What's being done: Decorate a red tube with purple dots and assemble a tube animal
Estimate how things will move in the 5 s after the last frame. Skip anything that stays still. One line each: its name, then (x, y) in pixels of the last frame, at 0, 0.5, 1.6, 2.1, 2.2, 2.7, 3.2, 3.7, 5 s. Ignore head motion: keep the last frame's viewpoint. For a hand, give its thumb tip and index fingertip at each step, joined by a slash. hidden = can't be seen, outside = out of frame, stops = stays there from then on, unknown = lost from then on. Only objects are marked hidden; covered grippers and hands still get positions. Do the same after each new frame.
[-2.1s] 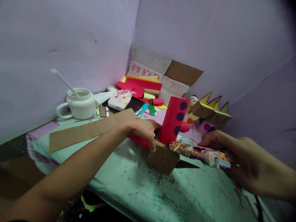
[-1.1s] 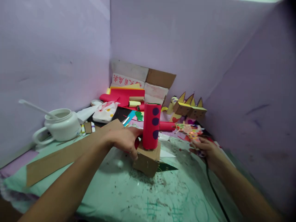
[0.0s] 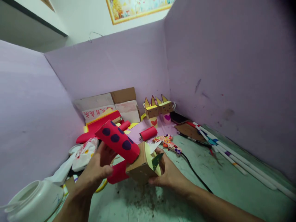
tube animal with cardboard head and red purple-dotted tubes: (134, 160) (131, 163) (134, 161) (136, 151) (137, 151) (139, 152) (141, 155) (151, 142) (136, 154)
left hand: (114, 167)/(122, 137) (99, 143)/(100, 131) (92, 150)/(96, 145) (112, 170)/(114, 152) (115, 175)/(117, 155) (119, 177)/(114, 155) (123, 173)/(118, 154) (105, 149)/(106, 133) (107, 153)/(108, 150)
right hand: (148, 185)/(150, 148) (147, 189)/(147, 153) (150, 178)/(150, 143) (149, 146)/(150, 118) (150, 148)/(150, 123) (153, 149)/(152, 128) (151, 152)/(149, 136) (161, 140)/(157, 128) (148, 154)/(144, 139)

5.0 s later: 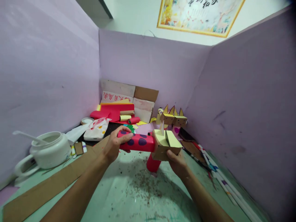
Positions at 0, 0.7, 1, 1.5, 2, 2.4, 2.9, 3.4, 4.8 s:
tube animal with cardboard head and red purple-dotted tubes: (155, 146) (157, 139) (155, 139) (152, 141) (147, 139) (154, 139) (162, 135) (153, 141) (156, 137)
left hand: (134, 134)/(130, 132) (127, 126)/(126, 125) (149, 147)/(146, 141) (157, 148)/(155, 136) (154, 144)/(150, 134) (153, 152)/(152, 136) (134, 131)/(132, 128) (122, 125)/(124, 124) (128, 133)/(132, 134)
right hand: (167, 150)/(161, 137) (178, 139)/(167, 133) (175, 144)/(171, 130) (171, 146)/(167, 132) (166, 144)/(161, 134) (168, 145)/(166, 133) (176, 143)/(178, 132) (168, 151)/(166, 135) (168, 140)/(168, 135)

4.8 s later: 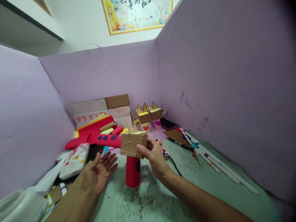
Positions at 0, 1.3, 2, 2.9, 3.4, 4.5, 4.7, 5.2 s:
tube animal with cardboard head and red purple-dotted tubes: (127, 147) (109, 154) (110, 158) (110, 160) (111, 160) (111, 161) (112, 161) (119, 164)
colorful patterned hot glue gun: (162, 149) (162, 149) (148, 131) (134, 150) (131, 151) (143, 146) (151, 149) (151, 149)
left hand: (103, 153)/(109, 152) (107, 157)/(110, 148) (104, 165)/(112, 154) (106, 166)/(113, 156) (106, 167)/(112, 156) (103, 168)/(114, 156) (104, 170)/(116, 156) (110, 172)/(120, 159)
right hand: (136, 146)/(140, 139) (157, 143)/(166, 147) (147, 145)/(150, 143) (141, 162)/(137, 159) (141, 162)/(140, 160) (153, 148)/(154, 150) (157, 145)/(155, 141) (148, 159)/(137, 138)

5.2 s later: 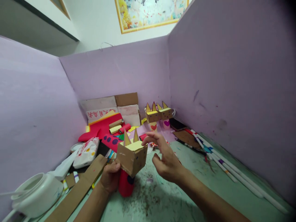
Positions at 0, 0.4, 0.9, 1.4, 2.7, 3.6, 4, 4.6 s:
tube animal with cardboard head and red purple-dotted tubes: (127, 160) (127, 160) (128, 160) (127, 159) (126, 160) (122, 156) stops
left hand: (119, 166)/(128, 155) (119, 166)/(128, 155) (120, 167)/(129, 157) (120, 167)/(128, 156) (118, 167)/(126, 157) (113, 161)/(121, 151) (115, 160)/(122, 151) (128, 165)/(130, 150)
right hand: (156, 158)/(147, 136) (153, 160)/(140, 139) (152, 162)/(137, 144) (155, 157)/(144, 136) (157, 155)/(148, 134) (158, 149)/(158, 133) (152, 148)/(155, 143) (149, 156)/(149, 137)

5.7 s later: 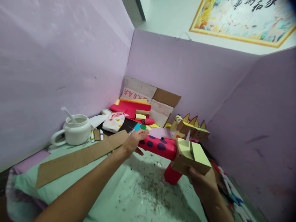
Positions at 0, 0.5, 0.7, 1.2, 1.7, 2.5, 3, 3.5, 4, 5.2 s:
tube animal with cardboard head and red purple-dotted tubes: (177, 155) (176, 157) (176, 157) (187, 150) (178, 160) (179, 161) (170, 158) (174, 168) (176, 173) (170, 167)
left hand: (149, 127)/(149, 135) (148, 128)/(146, 138) (147, 128)/(146, 138) (138, 115)/(142, 120) (163, 160)/(159, 138) (168, 171)/(164, 139) (170, 159)/(166, 145) (171, 172)/(167, 154) (169, 178)/(169, 158) (164, 171)/(167, 152)
right hand: (189, 167)/(189, 145) (188, 167)/(185, 155) (188, 166)/(185, 156) (208, 153)/(192, 140) (185, 155)/(165, 157) unknown

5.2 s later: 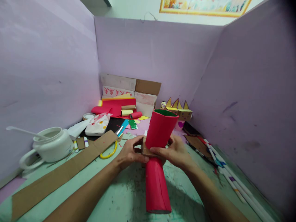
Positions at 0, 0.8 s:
left hand: (150, 162)/(152, 142) (138, 145)/(141, 131)
right hand: (149, 148)/(150, 139) (163, 139)/(156, 130)

